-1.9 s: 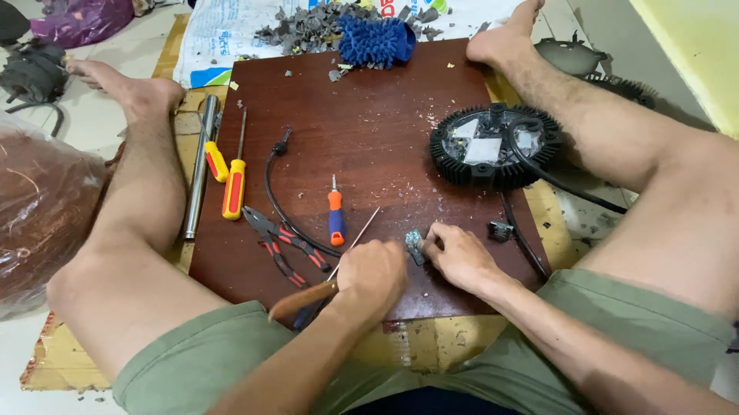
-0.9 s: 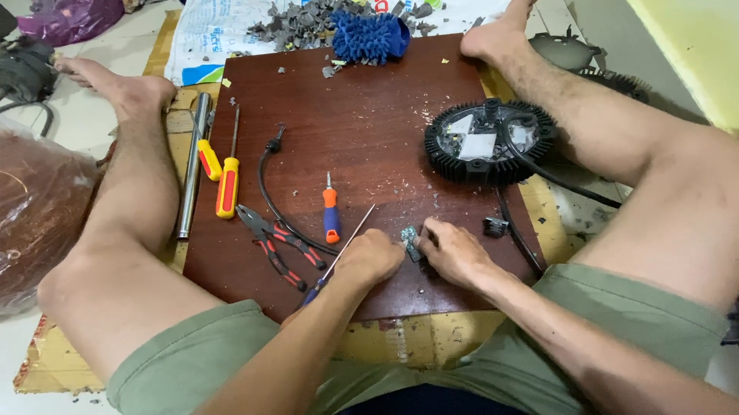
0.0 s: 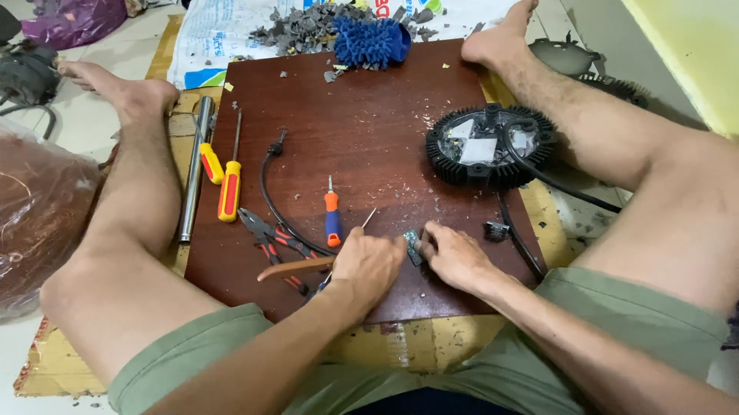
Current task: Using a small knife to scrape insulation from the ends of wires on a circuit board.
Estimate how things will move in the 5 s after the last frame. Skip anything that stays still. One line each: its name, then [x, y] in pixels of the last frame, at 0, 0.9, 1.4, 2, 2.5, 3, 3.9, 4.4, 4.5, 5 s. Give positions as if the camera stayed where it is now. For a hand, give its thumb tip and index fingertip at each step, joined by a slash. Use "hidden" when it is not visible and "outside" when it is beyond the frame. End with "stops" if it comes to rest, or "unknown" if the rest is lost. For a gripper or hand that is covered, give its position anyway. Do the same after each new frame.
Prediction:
small knife with wooden handle: [309, 264] [306, 298] [316, 259] hidden hidden [324, 307] [314, 287] [309, 277] [300, 276] [315, 306]
left hand: [387, 258]/[391, 260] [390, 256]/[386, 260] [388, 251]/[390, 256] [417, 256]/[403, 266] [402, 258]/[405, 259] [390, 244]/[387, 255] [399, 252]/[397, 265] [392, 245]/[384, 256] stops

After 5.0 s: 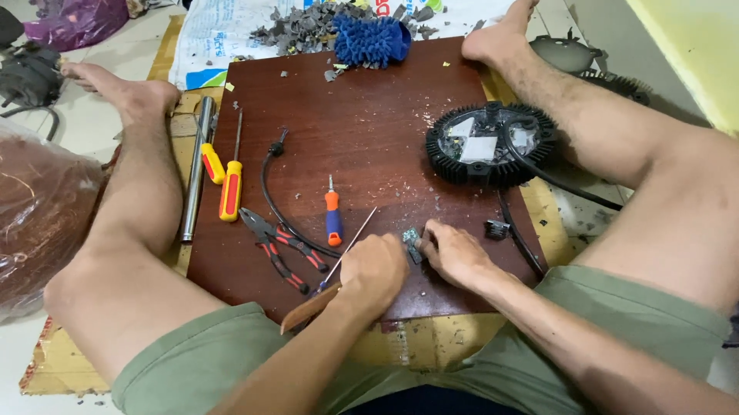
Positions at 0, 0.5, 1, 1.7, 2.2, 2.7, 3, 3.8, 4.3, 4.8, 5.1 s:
small knife with wooden handle: [316, 304] [310, 291] [308, 273] [320, 267] [321, 292] [318, 299] [299, 293] [302, 289] [317, 271] [324, 283] [328, 290]
left hand: [394, 243]/[384, 251] [391, 249]/[388, 260] [383, 248]/[387, 257] [394, 248]/[397, 256] [398, 247]/[396, 262] [389, 242]/[387, 250] [403, 246]/[398, 249] [402, 246]/[398, 249] [392, 243]/[390, 255] [409, 243]/[387, 249] [403, 242]/[402, 254]

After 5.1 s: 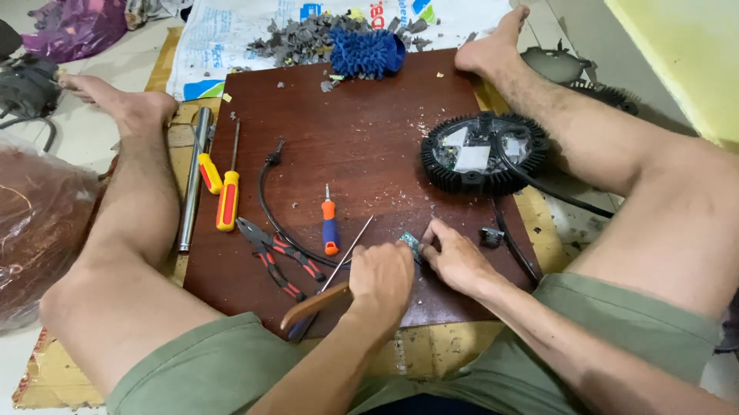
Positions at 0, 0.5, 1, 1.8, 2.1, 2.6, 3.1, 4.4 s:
small knife with wooden handle: [324, 299] [321, 323] [321, 325] [298, 332] [319, 319] [322, 330] [325, 332] [328, 341]
left hand: [398, 250]/[398, 262] [395, 254]/[389, 265] [397, 252]/[387, 259] [381, 251]/[368, 263] [393, 253]/[387, 270] [397, 266]/[388, 277] [395, 261]/[391, 279] [394, 261]/[390, 278]

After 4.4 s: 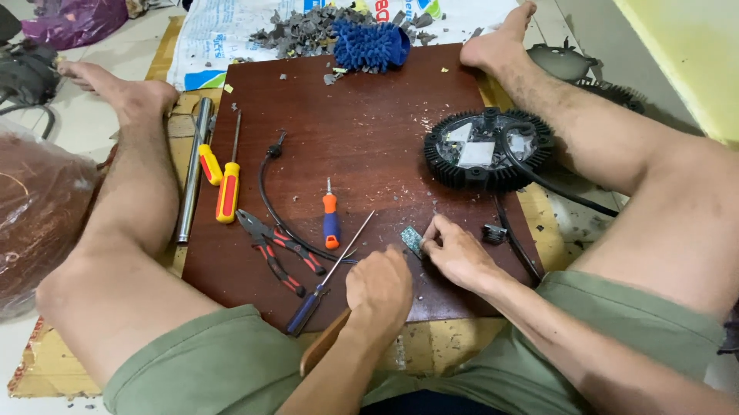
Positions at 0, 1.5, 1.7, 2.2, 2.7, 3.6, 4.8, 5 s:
small knife with wooden handle: [328, 335] [329, 323] [330, 319] [326, 317] [326, 315] [308, 313] [318, 288] [318, 288]
left hand: [396, 256]/[391, 273] [396, 257]/[395, 274] [401, 255]/[399, 272] [398, 257]/[397, 270] [399, 259]/[396, 273] [381, 259]/[379, 268] [400, 254]/[395, 272] [399, 258]/[394, 273]

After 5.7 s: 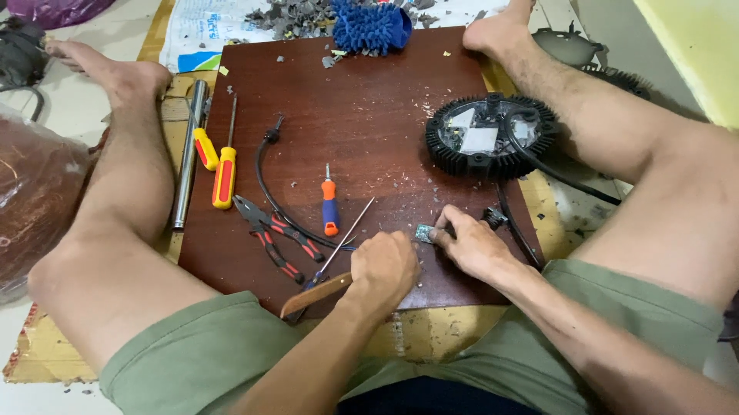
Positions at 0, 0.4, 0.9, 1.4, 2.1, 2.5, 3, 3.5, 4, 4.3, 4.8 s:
small knife with wooden handle: [326, 289] [318, 302] [321, 309] [323, 306] [318, 275] [315, 260] [322, 257] [323, 249] [325, 267] [334, 235] [334, 230]
left hand: [407, 241]/[393, 251] [412, 246]/[401, 252] [410, 250]/[399, 261] [410, 244]/[396, 255] [417, 241]/[402, 251] [402, 240]/[388, 246] [402, 238]/[394, 242] [400, 242]/[397, 248] [405, 240]/[399, 246] [412, 246]/[413, 244] [410, 245]/[413, 249]

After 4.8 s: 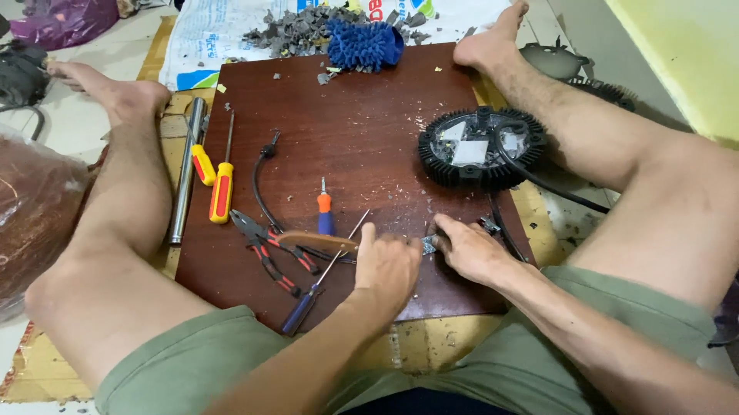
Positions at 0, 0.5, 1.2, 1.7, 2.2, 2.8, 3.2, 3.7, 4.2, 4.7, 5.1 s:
small knife with wooden handle: [330, 242] [326, 297] [338, 312] [337, 319] [334, 312] [330, 303] [333, 301] [356, 304] [379, 308] [404, 311] [328, 311]
left hand: [405, 256]/[408, 260] [404, 255]/[401, 267] [406, 249]/[406, 266] [407, 257]/[406, 263] [411, 252]/[407, 265] [401, 243]/[398, 253] [405, 249]/[407, 256] [425, 246]/[413, 253] [422, 251]/[410, 258] [428, 243]/[437, 250] [406, 237]/[402, 246]

